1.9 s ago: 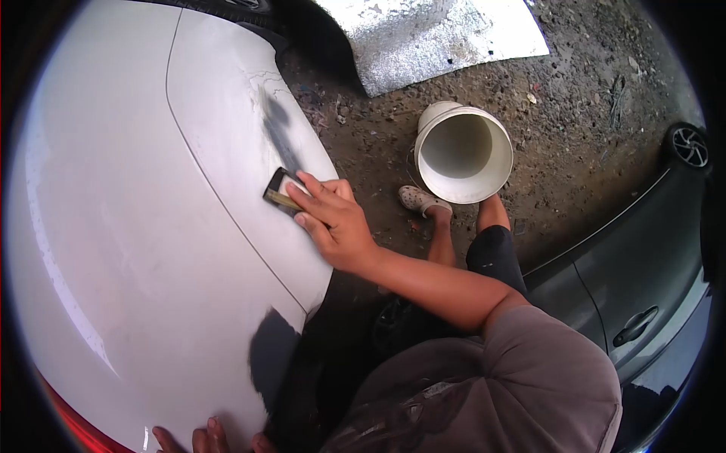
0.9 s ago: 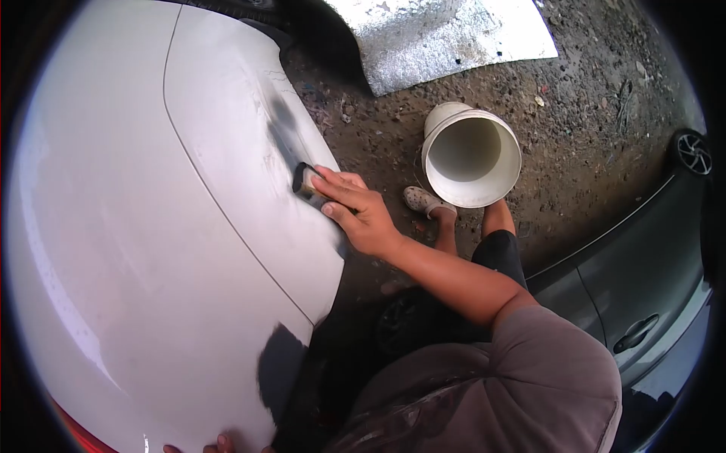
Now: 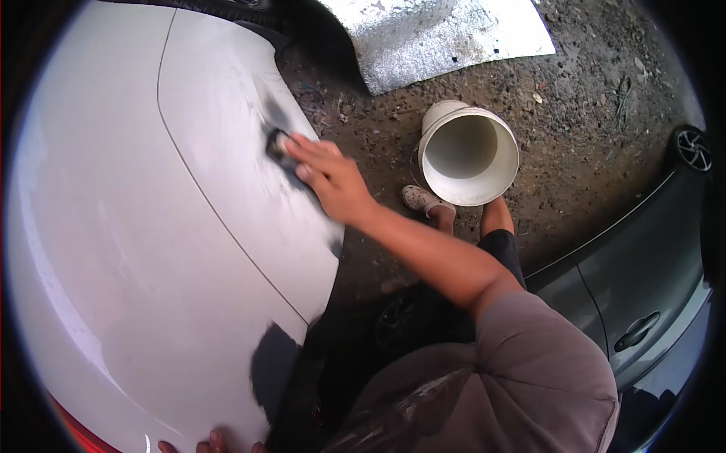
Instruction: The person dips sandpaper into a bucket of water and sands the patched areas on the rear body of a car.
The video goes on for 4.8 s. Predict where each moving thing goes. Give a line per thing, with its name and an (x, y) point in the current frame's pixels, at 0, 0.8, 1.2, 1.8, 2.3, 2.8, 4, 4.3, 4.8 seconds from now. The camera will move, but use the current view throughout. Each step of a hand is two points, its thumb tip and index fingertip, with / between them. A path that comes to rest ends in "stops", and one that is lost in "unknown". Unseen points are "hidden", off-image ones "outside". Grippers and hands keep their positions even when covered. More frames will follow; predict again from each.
black sandpaper-wrapped sanding block: (284, 151) (256, 65) (270, 110) (243, 61) (251, 102) (274, 135) (298, 151) (291, 125) (281, 106)
right hand: (299, 171)/(287, 144) (262, 74)/(262, 60) (280, 126)/(274, 101) (253, 73)/(252, 57) (264, 115)/(256, 92) (283, 142)/(270, 117) (309, 166)/(301, 141) (300, 142)/(295, 118) (290, 119)/(284, 97)

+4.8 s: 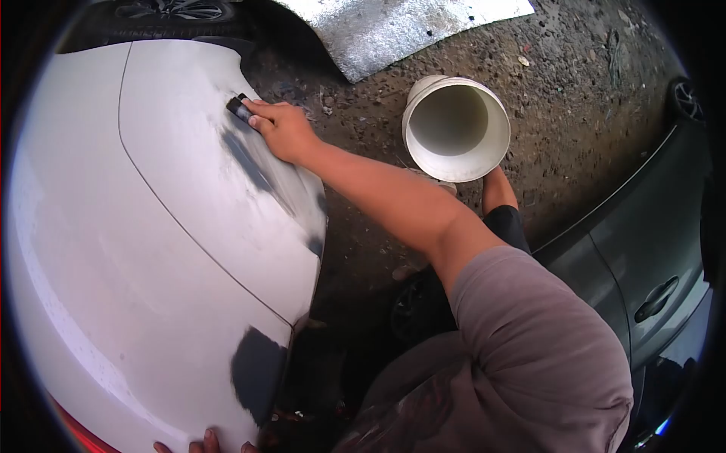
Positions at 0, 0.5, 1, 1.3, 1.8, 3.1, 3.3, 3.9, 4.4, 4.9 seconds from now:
black sandpaper-wrapped sanding block: (243, 111) (236, 105) (227, 110) (214, 86) (210, 81) (229, 97) (248, 149) (236, 95) (372, 108) (442, 126)
left hand: (243, 441)/(214, 434) (246, 444)/(212, 434) (250, 445)/(214, 437) (253, 447)/(218, 437) outside/(221, 439) (253, 447)/(215, 436) stops
right hand: (253, 122)/(244, 102) (245, 117)/(237, 97) (239, 123)/(229, 102) (225, 95)/(220, 78) (222, 96)/(218, 80) (242, 112)/(235, 95) (261, 158)/(249, 137) (247, 109)/(244, 89) unknown

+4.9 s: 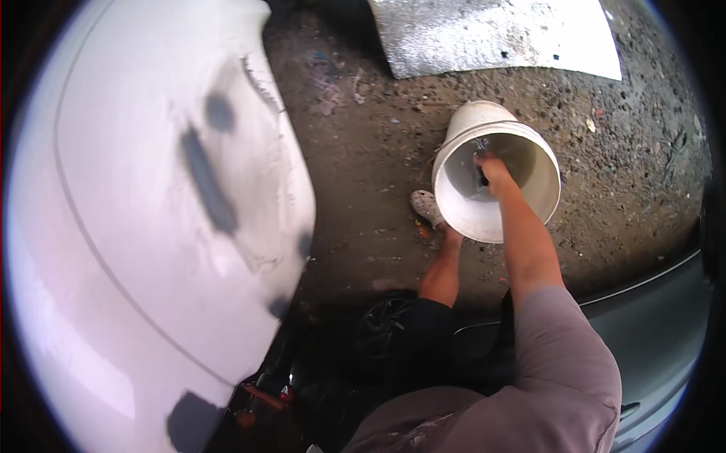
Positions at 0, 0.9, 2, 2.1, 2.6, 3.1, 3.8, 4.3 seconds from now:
black sandpaper-wrapped sanding block: (481, 165) (181, 267) (206, 62) (206, 88) (210, 113) (196, 171) (176, 61) (182, 118)
right hand: (475, 160)/(470, 157) (199, 271)/(168, 232) (218, 95)/(215, 62) (221, 121)/(216, 85) (226, 132)/(213, 98) (214, 176)/(197, 137) (194, 84)/(186, 53) (201, 130)/(185, 93)

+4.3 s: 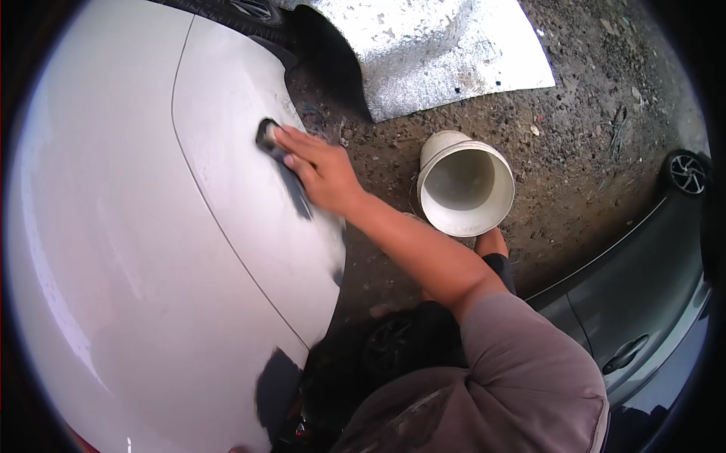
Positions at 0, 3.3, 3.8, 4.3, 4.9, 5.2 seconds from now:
black sandpaper-wrapped sanding block: (272, 140) hidden hidden (280, 120) (283, 145) (280, 107)

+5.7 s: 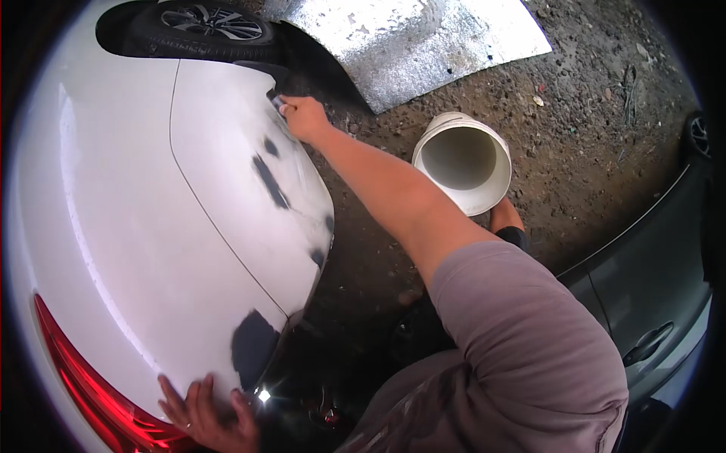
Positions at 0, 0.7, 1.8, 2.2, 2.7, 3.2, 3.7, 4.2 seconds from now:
black sandpaper-wrapped sanding block: (279, 105) (470, 199) (478, 189) (479, 186) (468, 180) (468, 171) (464, 173) (274, 235)
left hand: (240, 389)/(214, 377) (288, 132)/(256, 104) (313, 187)/(279, 155) (315, 195)/(271, 164) (317, 202)/(273, 175) (348, 257)/(310, 224) (380, 266)/(351, 237) outside
right hand: (286, 107)/(284, 97) (472, 191)/(463, 188) (480, 180)/(470, 176) (480, 175)/(471, 171) (467, 169)/(460, 166) (465, 158)/(464, 154) (455, 165)/(458, 163) (287, 252)/(273, 225)

